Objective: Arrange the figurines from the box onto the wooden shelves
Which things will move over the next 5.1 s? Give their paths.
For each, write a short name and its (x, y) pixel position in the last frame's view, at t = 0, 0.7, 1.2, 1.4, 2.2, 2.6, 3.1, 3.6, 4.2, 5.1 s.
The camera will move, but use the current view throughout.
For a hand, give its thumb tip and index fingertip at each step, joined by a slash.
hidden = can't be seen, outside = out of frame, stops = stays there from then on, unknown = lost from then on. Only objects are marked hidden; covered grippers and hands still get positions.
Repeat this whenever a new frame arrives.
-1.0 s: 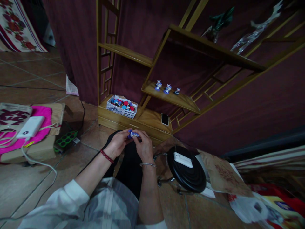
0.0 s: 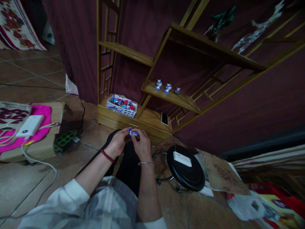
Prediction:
purple and white figurine: (133, 133) (134, 133) (134, 133) (134, 134) (128, 131) (127, 129) (128, 129) (130, 130) stops
left hand: (130, 132)/(132, 128) (130, 132)/(132, 128) (130, 132)/(133, 129) (130, 132)/(132, 128) (124, 130)/(126, 125) (123, 128)/(125, 124) (125, 129)/(127, 126) (127, 129)/(129, 126) stops

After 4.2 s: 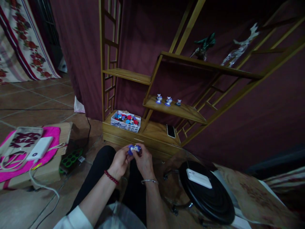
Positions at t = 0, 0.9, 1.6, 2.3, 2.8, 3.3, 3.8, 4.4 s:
purple and white figurine: (134, 149) (134, 149) (134, 148) (135, 150) (136, 150) (139, 147) stops
right hand: (135, 150)/(135, 145) (135, 149)/(135, 144) (134, 149)/(135, 144) (135, 150)/(135, 144) (137, 150)/(137, 145) (140, 147)/(141, 142) stops

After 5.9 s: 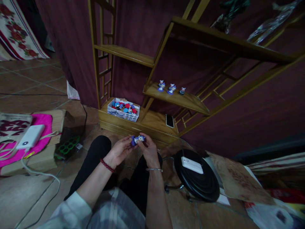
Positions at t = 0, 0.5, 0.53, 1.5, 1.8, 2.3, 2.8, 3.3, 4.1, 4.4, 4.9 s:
purple and white figurine: (138, 139) (136, 141) (135, 141) (131, 142) (131, 142) (128, 141) stops
left hand: (132, 139)/(134, 137) (131, 140)/(134, 139) (131, 140)/(134, 139) (129, 139)/(131, 139) (129, 140)/(132, 139) (127, 139)/(128, 138) (126, 139)/(127, 139) (126, 142)/(127, 141) stops
right hand: (138, 141)/(139, 134) (137, 142)/(137, 136) (137, 142)/(137, 136) (133, 142)/(128, 138) (133, 142)/(128, 139) (130, 141)/(125, 138) (129, 141)/(125, 139) (128, 144)/(126, 140) (128, 145)/(127, 140) stops

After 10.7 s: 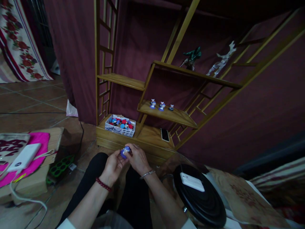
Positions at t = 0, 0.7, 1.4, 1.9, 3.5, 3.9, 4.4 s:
purple and white figurine: (125, 152) (127, 152) (129, 155) (136, 157) (171, 126) (175, 121) (177, 115)
left hand: (122, 151)/(124, 150) (124, 153)/(127, 151) (127, 155)/(130, 153) (134, 156)/(136, 155) (169, 126)/(170, 125) (174, 123)/(175, 121) (173, 118)/(177, 116)
right hand: (126, 153)/(124, 147) (127, 155)/(126, 149) (131, 157)/(129, 153) (137, 158)/(135, 155) (171, 127)/(170, 126) (175, 122)/(175, 122) (177, 116)/(178, 116)

